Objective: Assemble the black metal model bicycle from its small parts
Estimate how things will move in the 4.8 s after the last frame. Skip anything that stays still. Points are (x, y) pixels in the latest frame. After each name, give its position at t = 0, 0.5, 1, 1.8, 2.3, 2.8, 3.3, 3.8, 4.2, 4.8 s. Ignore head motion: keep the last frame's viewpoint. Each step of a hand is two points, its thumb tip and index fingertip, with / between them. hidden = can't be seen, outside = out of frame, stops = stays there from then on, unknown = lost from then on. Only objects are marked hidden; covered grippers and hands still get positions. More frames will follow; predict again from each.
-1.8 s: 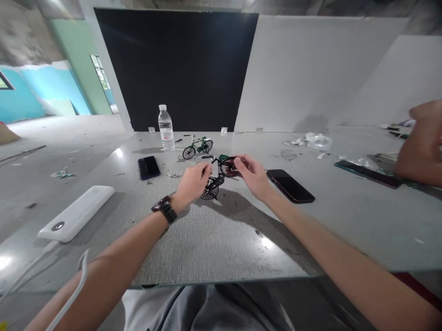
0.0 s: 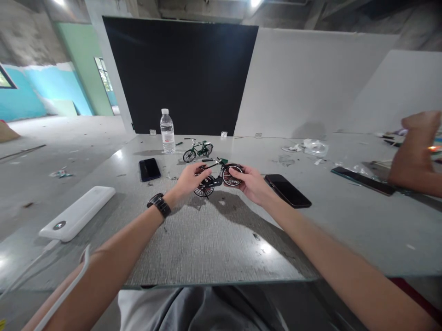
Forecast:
left hand: (212, 169)/(211, 173) (210, 168)/(208, 174) (211, 168)/(210, 175) (213, 174)/(219, 165) (212, 175)/(219, 167) (211, 174)/(218, 176) (212, 175)/(219, 168) (211, 176)/(221, 169) (211, 177)/(220, 168) (213, 177)/(222, 164)
right hand: (228, 168)/(227, 168) (236, 160)/(222, 164) (235, 162)/(219, 170) (221, 177)/(224, 165) (225, 173)/(225, 167) (225, 173)/(224, 168) (224, 173)/(224, 161) (224, 176)/(222, 166) (222, 176)/(221, 165) (226, 169)/(224, 171)

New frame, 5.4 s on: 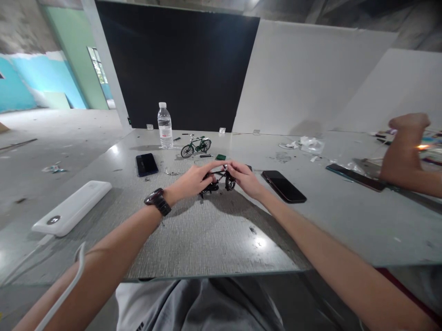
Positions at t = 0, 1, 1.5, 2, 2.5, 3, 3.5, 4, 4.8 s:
black model bicycle: (216, 179) (205, 177) (206, 177) (207, 176) (206, 177) (207, 176) (207, 176) (209, 175) (213, 176)
small black screwdriver: hidden (222, 173) (231, 161) (226, 169) (225, 169) (225, 169) (223, 169) (224, 168) (224, 173)
left hand: (213, 177)/(227, 163) (202, 169)/(212, 160) (202, 169)/(213, 161) (203, 169)/(213, 161) (202, 169)/(213, 161) (204, 169)/(213, 160) (203, 168)/(211, 160) (204, 170)/(211, 160) (207, 176)/(214, 162)
right hand: (227, 164)/(222, 171) (240, 166)/(238, 166) (232, 164)/(228, 166) (222, 170)/(227, 174) (223, 169)/(227, 172) (223, 172)/(224, 175) (221, 171)/(220, 173) (221, 168)/(226, 171) (223, 168)/(222, 177)

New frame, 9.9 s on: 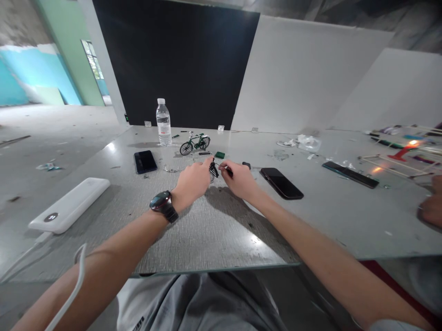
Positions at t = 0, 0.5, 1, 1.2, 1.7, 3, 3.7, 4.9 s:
left hand: (205, 171)/(211, 158) (205, 171)/(211, 158) (206, 172)/(212, 157) (207, 173)/(213, 158) (208, 173)/(215, 158) (210, 175)/(217, 160) (210, 178)/(219, 162) (202, 163)/(203, 161)
right hand: (222, 168)/(220, 172) (222, 169)/(220, 173) (220, 168)/(220, 173) (220, 168)/(219, 173) (219, 167)/(220, 170) (217, 167)/(222, 173) (214, 174)/(219, 175) (215, 169)/(221, 170)

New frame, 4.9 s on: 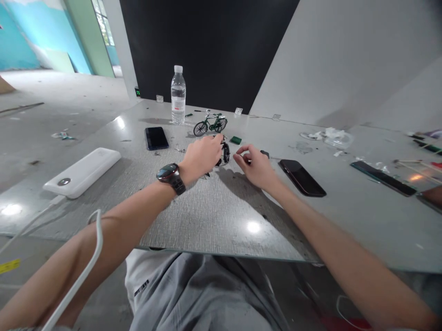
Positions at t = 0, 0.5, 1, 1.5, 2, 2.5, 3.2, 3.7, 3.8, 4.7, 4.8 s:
black model bicycle: (220, 154) (215, 166) (214, 167) (214, 167) (214, 167) (214, 167) (214, 167) (216, 166) (217, 166) (220, 159) (220, 160)
left hand: (220, 145)/(220, 144) (214, 153)/(208, 160) (189, 142)/(184, 142) (177, 145)/(178, 148) (179, 143)/(178, 146) (174, 144)/(176, 145) (212, 151)/(200, 147) (231, 170)/(223, 165) (229, 170)/(224, 164) (224, 168)/(230, 134) (225, 169)/(236, 143)
right hand: (233, 154)/(239, 156) (240, 154)/(241, 156) (238, 158)/(237, 155) (240, 158)/(237, 155) (240, 158)/(237, 156) (241, 159)/(237, 155) (242, 155)/(238, 154) (254, 153)/(250, 154) (242, 158)/(240, 157) (264, 150)/(261, 148) (263, 151)/(258, 148)

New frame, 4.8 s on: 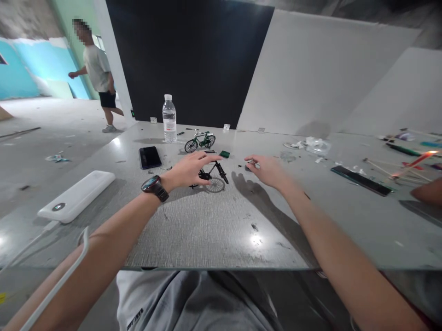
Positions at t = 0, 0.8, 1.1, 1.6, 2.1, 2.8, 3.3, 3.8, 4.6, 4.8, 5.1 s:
silver miniature handlebar: (202, 162) (202, 162) (202, 162) (202, 162) (202, 162) (205, 160) (212, 160) (212, 162) (208, 157) stops
left hand: (213, 182)/(221, 158) (212, 182)/(220, 167) (215, 187)/(217, 164) (174, 149)/(173, 152) (171, 172)/(169, 170) (193, 162)/(193, 161) (209, 164)/(212, 163) (209, 162)/(215, 164) (203, 159)/(209, 159) (204, 159)/(210, 160) (203, 155)/(209, 155)
right hand: (247, 163)/(244, 160) (239, 168)/(235, 169) (239, 167)/(236, 168) (240, 168)/(236, 168) (211, 163)/(212, 162) (213, 155)/(211, 159) (213, 157)/(215, 162) (216, 155)/(217, 161) (212, 159)/(212, 162) (211, 157)/(211, 162) (207, 160)/(211, 166)

